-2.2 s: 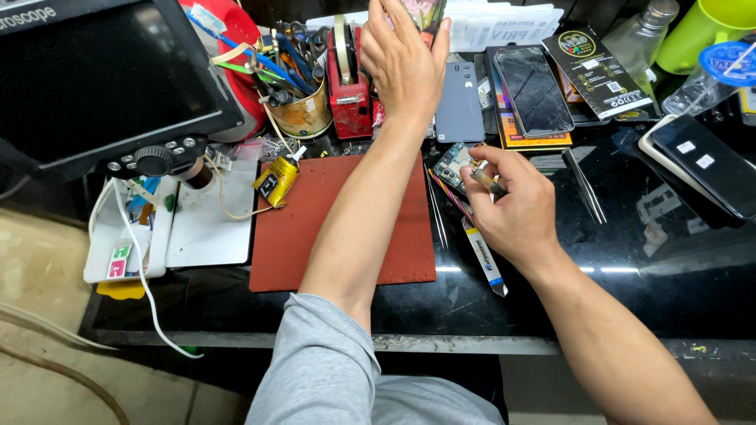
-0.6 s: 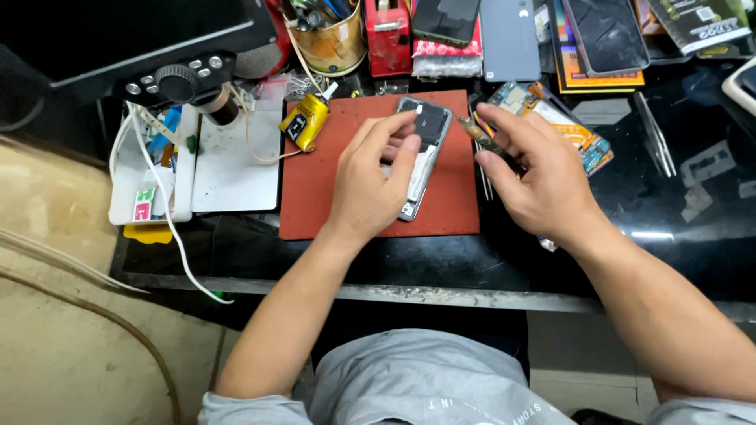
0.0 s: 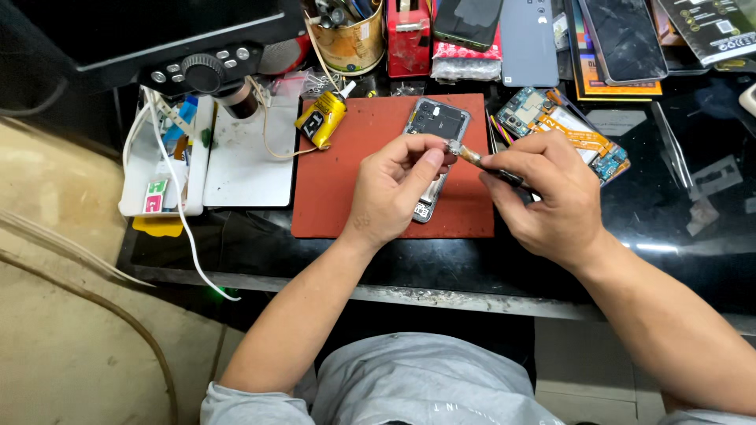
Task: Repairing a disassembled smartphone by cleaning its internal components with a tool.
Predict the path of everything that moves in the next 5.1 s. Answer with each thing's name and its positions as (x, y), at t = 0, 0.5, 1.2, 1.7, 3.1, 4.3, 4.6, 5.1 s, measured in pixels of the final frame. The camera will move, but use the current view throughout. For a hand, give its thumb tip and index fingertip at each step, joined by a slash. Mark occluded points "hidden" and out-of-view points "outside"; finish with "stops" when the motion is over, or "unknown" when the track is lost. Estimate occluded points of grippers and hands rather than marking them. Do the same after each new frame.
opened smartphone without back cover: (432, 148) (432, 148) (432, 148) (432, 148) (433, 149) (435, 141) (441, 150) (448, 154)
thin black-handled cleaning tool: (496, 171) (480, 166) (491, 172) (490, 174) (512, 154) (529, 134) stops
left hand: (440, 153)/(447, 141) (437, 153)/(440, 151) (431, 150)/(439, 151) (441, 153)/(445, 152) (457, 184)/(401, 123) (417, 130)/(441, 98) (426, 141)/(448, 105) (438, 152)/(458, 111)
right hand: (486, 171)/(486, 160) (482, 172)/(480, 166) (489, 175)/(487, 162) (490, 174)/(482, 165) (520, 158)/(515, 147) (535, 136)/(529, 129) (535, 136)/(533, 129) (538, 140)/(537, 133)

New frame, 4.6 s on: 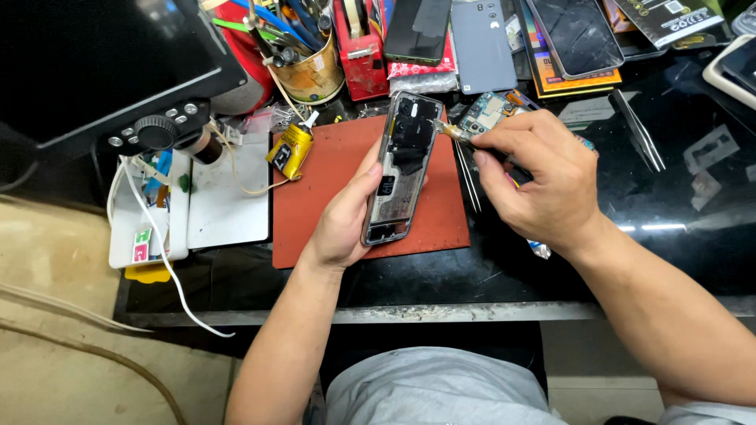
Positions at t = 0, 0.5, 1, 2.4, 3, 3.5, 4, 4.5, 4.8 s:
thin black-handled cleaning tool: (480, 146) (479, 145) (478, 145) (463, 148) (449, 175) (441, 183) (434, 188) stops
left hand: (379, 166)/(401, 126) (390, 175)/(409, 131) (412, 189)/(408, 130) (392, 190)/(392, 129) (399, 174)/(406, 165) (396, 172)/(404, 169) (394, 169)/(402, 177) (390, 165)/(399, 179) (388, 164)/(398, 179)
right hand: (483, 147)/(478, 142) (486, 150)/(482, 145) (488, 139)/(478, 101) (474, 149)/(468, 124) (450, 176)/(442, 170) (450, 189)/(436, 186) (445, 194)/(426, 193) stops

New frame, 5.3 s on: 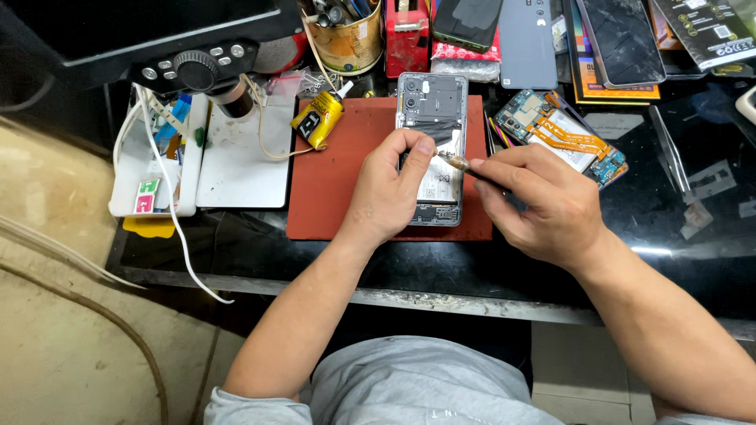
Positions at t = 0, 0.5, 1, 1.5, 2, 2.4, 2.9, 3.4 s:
opened smartphone without back cover: (430, 149) (433, 140) (439, 134) (432, 129) (429, 124) stops
thin black-handled cleaning tool: (480, 172) (505, 160) (510, 141) (491, 89) (485, 96) (484, 100) stops
left hand: (427, 142)/(432, 156) (422, 162)/(447, 154) (422, 161)/(451, 159) (416, 167)/(446, 157) (415, 167)/(446, 157) (419, 169)/(448, 158) (419, 165)/(445, 157) (418, 162)/(444, 153)
right hand: (480, 176)/(472, 164) (502, 164)/(510, 156) (516, 146)/(519, 148) (491, 91)/(488, 74) (489, 98)/(483, 73) (486, 98)/(470, 80) (492, 101)/(473, 82) (492, 98)/(475, 81)

